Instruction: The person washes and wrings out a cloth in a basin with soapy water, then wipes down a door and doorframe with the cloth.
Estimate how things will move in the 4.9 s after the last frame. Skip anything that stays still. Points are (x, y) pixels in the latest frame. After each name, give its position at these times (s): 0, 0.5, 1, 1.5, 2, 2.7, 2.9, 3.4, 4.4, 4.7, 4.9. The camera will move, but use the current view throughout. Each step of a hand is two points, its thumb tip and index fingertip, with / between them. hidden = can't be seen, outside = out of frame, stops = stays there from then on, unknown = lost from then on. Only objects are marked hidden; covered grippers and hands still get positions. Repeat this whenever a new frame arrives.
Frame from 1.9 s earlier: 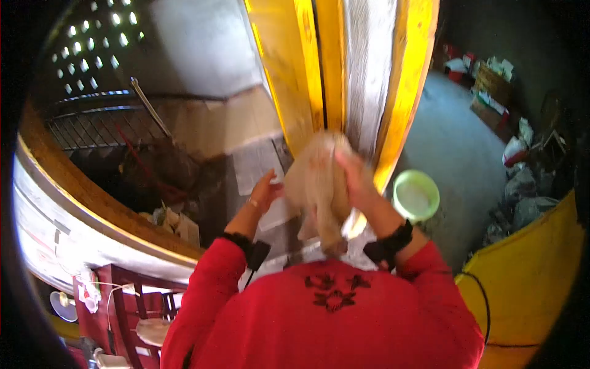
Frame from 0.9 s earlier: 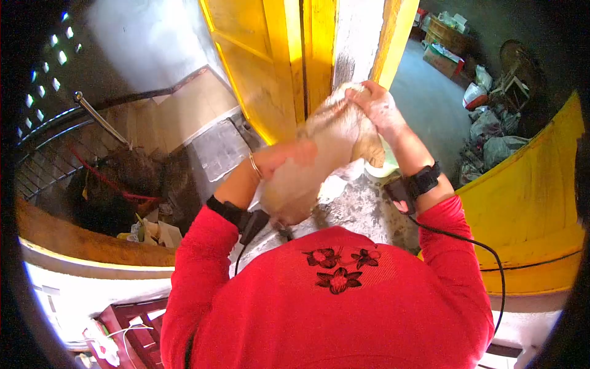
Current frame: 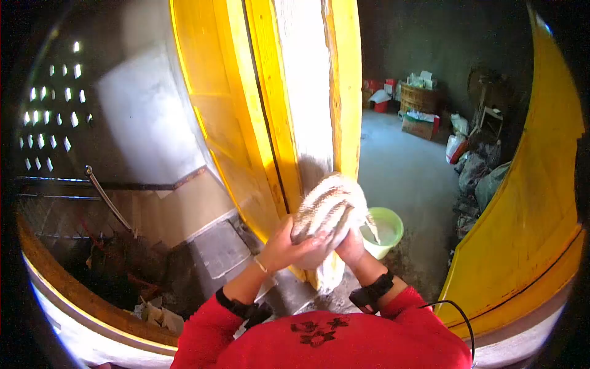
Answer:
beige cleaning cloth: (332, 208) (376, 172) (349, 190) (354, 178) (360, 58) (355, 21) outside (352, 24) outside outside outside
left hand: (312, 240)/(306, 214) (278, 223)/(269, 206) (289, 199)/(277, 182) (294, 139)/(276, 118) (295, 139)/(278, 119) (299, 139)/(278, 121) stops
right hand: (351, 209)/(332, 200) (363, 174)/(371, 160) (360, 188)/(351, 182) (339, 180)/(342, 164) (350, 36)/(351, 23) (356, 17)/(349, 8) outside (353, 17)/(345, 7) outside outside outside

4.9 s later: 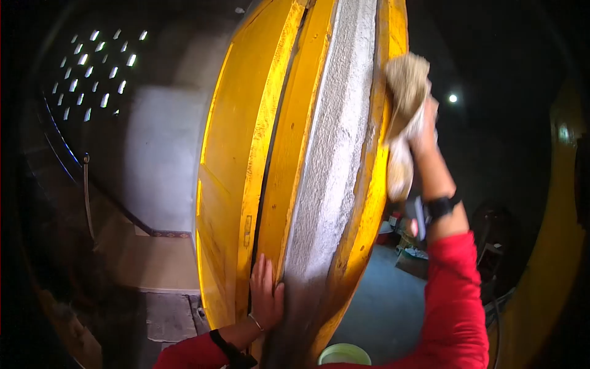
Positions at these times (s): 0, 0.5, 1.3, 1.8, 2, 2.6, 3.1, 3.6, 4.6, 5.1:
beige cleaning cloth: (407, 103) (403, 27) (392, 164) (404, 119) (383, 221) (393, 135) (397, 64) (390, 190) (391, 212) (406, 95)
right hand: (406, 92)/(404, 81) (396, 23)/(400, 17) (391, 153)/(394, 133) (396, 113)/(403, 100) (377, 219)/(380, 201) (403, 117)/(393, 105) (393, 59)/(401, 51) (396, 170)/(392, 152) (395, 195)/(395, 178) (395, 89)/(404, 77)

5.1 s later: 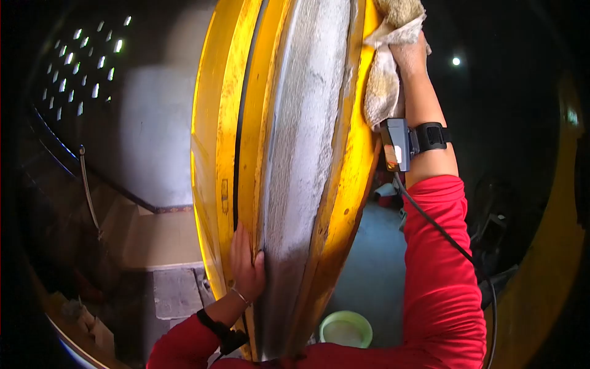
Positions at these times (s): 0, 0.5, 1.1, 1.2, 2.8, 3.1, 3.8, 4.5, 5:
beige cleaning cloth: (394, 39) (343, 238) (332, 275) (331, 281) (344, 279) (389, 137) (337, 301) (335, 247) (336, 228)
right hand: (380, 32)/(390, 20) (337, 242)/(342, 223) (335, 271)/(335, 255) (332, 279)/(328, 263) (357, 265)/(349, 250) (389, 126)/(397, 105) (346, 285)/(343, 275) (340, 241)/(348, 224) (343, 230)/(348, 211)

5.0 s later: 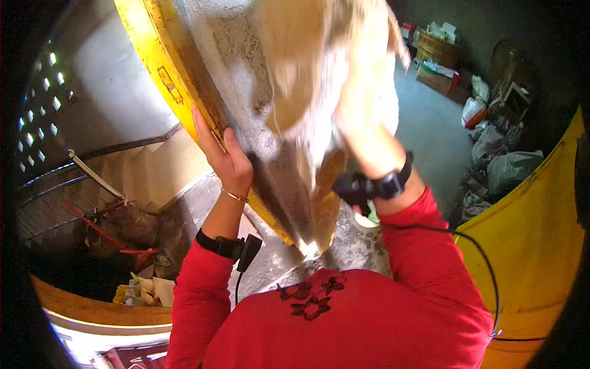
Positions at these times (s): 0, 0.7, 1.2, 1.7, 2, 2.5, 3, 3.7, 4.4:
beige cleaning cloth: (318, 65) (345, 84) (352, 97) (350, 112) (321, 167) (310, 98) (344, 121) (357, 77) (359, 63)
right hand: (328, 64)/(331, 38) (339, 82)/(346, 58) (338, 96)/(349, 67) (346, 120)/(367, 87) (322, 161)/(326, 144) (330, 93)/(339, 64) (353, 120)/(355, 102) (364, 91)/(360, 72) (379, 37)/(363, 19)

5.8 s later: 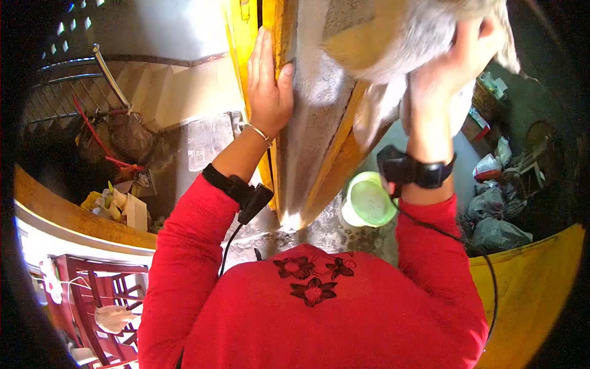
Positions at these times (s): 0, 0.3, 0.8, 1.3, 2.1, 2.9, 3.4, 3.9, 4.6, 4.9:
beige cleaning cloth: (410, 46) (332, 186) (415, 18) (330, 161) (346, 145) (316, 210) (335, 166) (381, 151) (353, 170) (344, 147)
right hand: (404, 21)/(428, 1) (338, 179)/(349, 165) unknown

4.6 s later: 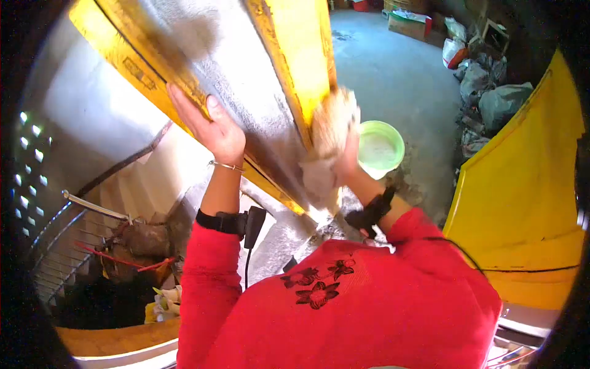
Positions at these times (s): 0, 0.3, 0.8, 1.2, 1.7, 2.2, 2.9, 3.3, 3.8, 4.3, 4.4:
beige cleaning cloth: (332, 137) (310, 123) (316, 64) (331, 153) (305, 13) (338, 127) (337, 133) (342, 157) (351, 126) (332, 192) (332, 186)
left hand: (213, 96)/(174, 88) (212, 96)/(173, 88) (210, 97)/(172, 88) (212, 99)/(173, 92) (204, 98)/(167, 93) (202, 99)/(166, 96) (210, 99)/(174, 91) (210, 100)/(183, 92) (269, 165)/(244, 160) (275, 175)/(257, 171) (275, 174)/(256, 168)
right hand: (352, 115)/(332, 108) (349, 102)/(334, 96) (311, 75)/(318, 42) (328, 144)/(329, 137) (319, 7)/outside (338, 108)/(328, 106) (337, 133)/(331, 118) (332, 148)/(329, 135) (348, 151)/(343, 129) (338, 190)/(328, 182) (335, 190)/(327, 179)

